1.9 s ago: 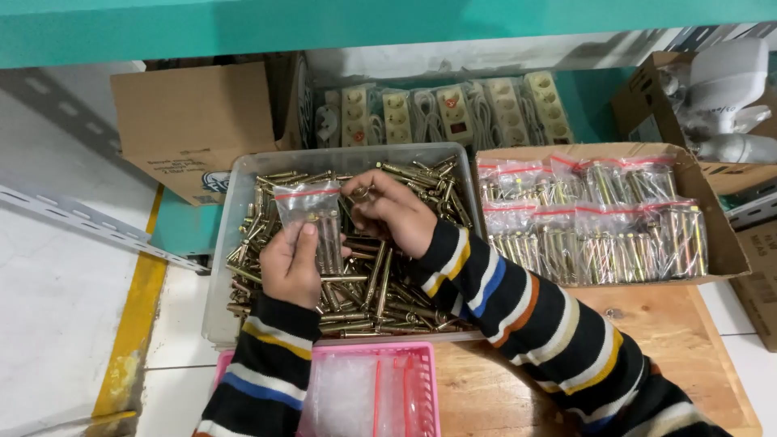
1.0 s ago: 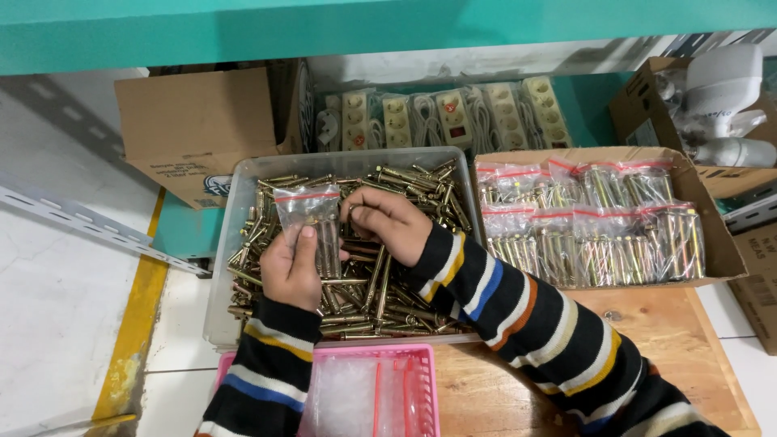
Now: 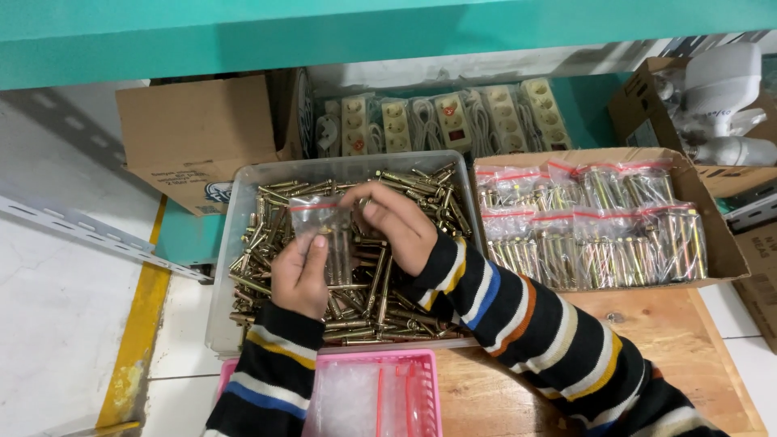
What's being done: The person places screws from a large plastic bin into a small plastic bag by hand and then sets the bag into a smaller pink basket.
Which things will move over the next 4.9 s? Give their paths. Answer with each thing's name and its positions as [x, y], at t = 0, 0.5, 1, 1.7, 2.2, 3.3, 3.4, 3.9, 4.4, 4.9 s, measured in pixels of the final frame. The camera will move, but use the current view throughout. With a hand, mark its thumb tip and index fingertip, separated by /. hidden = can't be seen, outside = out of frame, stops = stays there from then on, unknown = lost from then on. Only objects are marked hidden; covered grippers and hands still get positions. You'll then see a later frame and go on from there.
clear zip bag of bolts: [323, 238] [333, 240] [339, 242] [347, 246] [351, 255] [348, 254] [348, 255] stops
brass anchor bolt: [363, 206] [377, 188] [367, 188] [369, 191] [348, 224] [340, 227] hidden hidden hidden hidden
left hand: [328, 235]/[351, 238] [326, 240]/[346, 239] [331, 241]/[349, 237] [337, 246]/[356, 233] [344, 246]/[358, 246] [341, 243]/[357, 235] [334, 241]/[350, 231] [339, 248]/[360, 237] [348, 256]/[357, 241] [347, 251]/[355, 220]
right hand: [365, 201]/[339, 202] [394, 167]/[380, 156] [394, 167]/[382, 155] [392, 168]/[380, 159] [350, 208]/[358, 196] [345, 226]/[349, 222] [345, 222]/[347, 221] [349, 224]/[348, 227] stops

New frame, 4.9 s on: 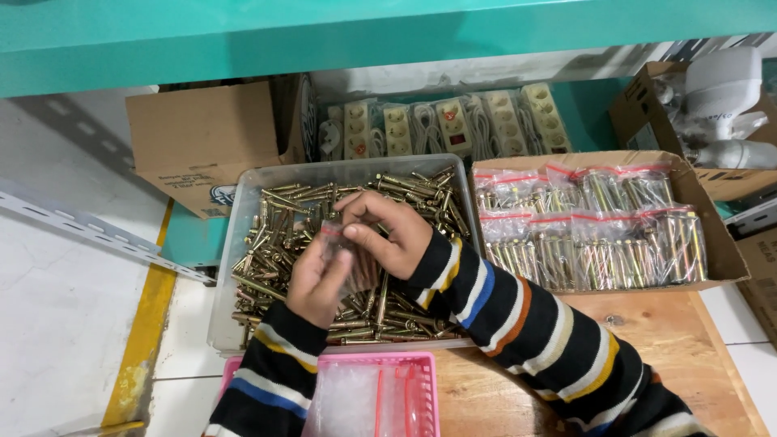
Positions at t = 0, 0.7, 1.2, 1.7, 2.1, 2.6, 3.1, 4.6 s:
clear zip bag of bolts: [350, 260] [343, 248] [309, 231] [289, 231] [278, 228] [276, 229] [276, 227] [269, 225]
left hand: [345, 251]/[354, 221] [335, 240]/[352, 229] [310, 239]/[320, 231] [295, 232]/[298, 228] [281, 230]/[292, 233] [285, 228]/[291, 241] [279, 226]/[294, 237] [287, 220]/[286, 231]
right hand: [346, 225]/[343, 227] [344, 222]/[350, 214] [351, 229]/[351, 208] [369, 320]/[350, 319] [355, 305]/[324, 296] [336, 319]/[314, 288] [347, 309]/[329, 292] [325, 290]/[312, 275]

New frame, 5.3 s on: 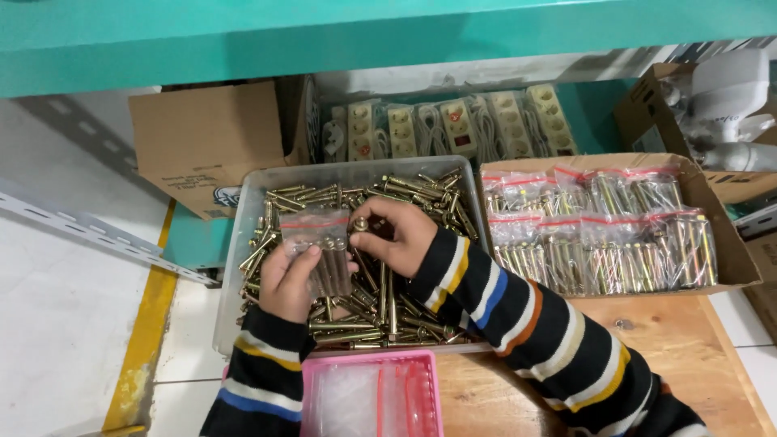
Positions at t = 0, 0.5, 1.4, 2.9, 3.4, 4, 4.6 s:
clear zip bag of bolts: [318, 251] [329, 248] [345, 256] [360, 263] [359, 265] [356, 269] [355, 271]
brass anchor bolt: [359, 226] [367, 207] [376, 206] [358, 216] [348, 239] [340, 245] hidden
left hand: [320, 244]/[329, 243] [328, 247]/[340, 237] [339, 252]/[349, 241] [345, 242]/[352, 222] [345, 244]/[358, 224] [346, 255]/[361, 249] [361, 271]/[363, 247]
right hand: [349, 239]/[353, 227] [372, 196]/[356, 213] [359, 206]/[357, 207] [366, 201]/[375, 186] [345, 222]/[354, 220] [347, 239]/[350, 232] [348, 236]/[342, 240]

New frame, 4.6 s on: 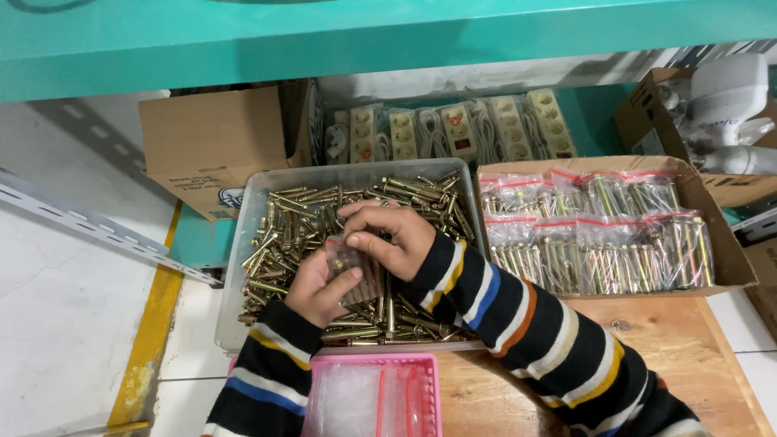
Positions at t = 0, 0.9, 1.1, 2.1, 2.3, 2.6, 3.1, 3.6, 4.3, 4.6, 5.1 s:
clear zip bag of bolts: [353, 269] [349, 263] [344, 261] [342, 266] [345, 265] [345, 268] [345, 268] [351, 269] [337, 247] [335, 244] [338, 230]
left hand: [360, 270]/[362, 247] [329, 242]/[348, 240] [327, 238]/[344, 235] [327, 235]/[342, 237] [331, 242]/[342, 239] [334, 246]/[335, 242] [331, 243]/[327, 248] [340, 248]/[340, 246] [326, 239]/[338, 233] [339, 244]/[332, 231] [332, 242]/[326, 225]
right hand: [346, 235]/[341, 239] [348, 230]/[349, 226] [354, 231]/[355, 226] [353, 235]/[358, 234] [360, 233]/[363, 236] [354, 242]/[356, 243] [353, 244]/[355, 244] [346, 251]/[350, 249] [343, 258]/[354, 214] [352, 242]/[365, 239] [356, 221]/[365, 220]

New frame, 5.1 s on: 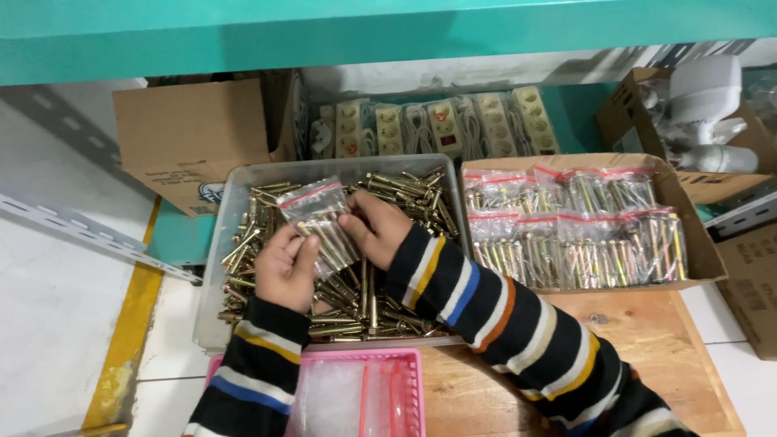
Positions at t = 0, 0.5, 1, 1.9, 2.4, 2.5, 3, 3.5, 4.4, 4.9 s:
clear zip bag of bolts: [321, 226] [359, 204] [538, 214] [611, 247] [618, 251] [610, 255] [611, 251] [620, 251] stops
left hand: [314, 238]/[309, 221] [355, 218]/[346, 198] [537, 235]/[520, 202] [609, 258]/[584, 224] [605, 256]/[622, 235] [599, 264]/[612, 248] [619, 267]/[625, 244] [479, 319]/[479, 281] [361, 425]/[333, 412] [352, 405]/[328, 369]
right hand: [339, 216]/[348, 216] [383, 206]/[385, 188] [572, 220]/[571, 200] [636, 243]/[640, 221] [632, 246]/[635, 221] [624, 244]/[623, 221] [620, 241]/[617, 221] [504, 255]/[500, 240] [362, 395]/[351, 390] [331, 396]/[327, 398]

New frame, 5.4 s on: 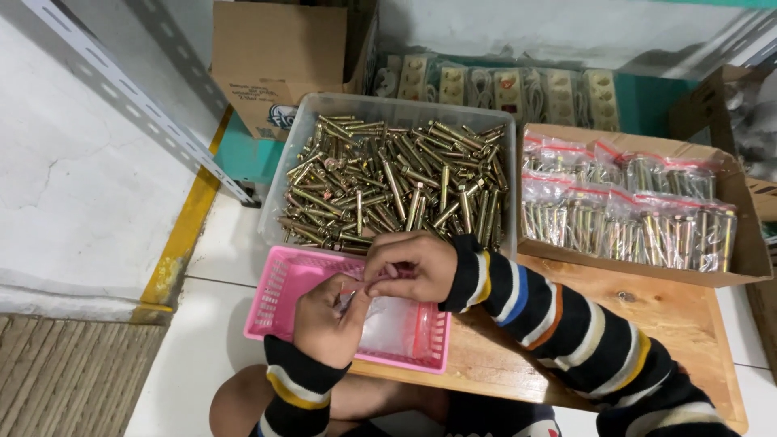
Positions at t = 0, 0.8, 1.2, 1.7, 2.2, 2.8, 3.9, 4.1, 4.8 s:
empty clear zip bag with red strip: [376, 297] [409, 179] [396, 196] [391, 192] [390, 182] [374, 155] [309, 164] [313, 161] [305, 153]
left hand: [367, 286]/[366, 291] [412, 192]/[412, 163] [405, 178]/[401, 189] [395, 175]/[394, 173] [391, 162]/[395, 156] [366, 133]/[374, 140] [299, 153]/[301, 161] [302, 149]/[306, 159] [297, 140]/[305, 150]
right hand: [371, 299]/[363, 284] [421, 152]/[429, 154] [407, 163]/[414, 171] [404, 169]/[408, 160] [419, 147]/[423, 149] [391, 235]/[397, 216] [354, 201]/[336, 177] [362, 200]/[347, 184] [315, 200]/[298, 164]

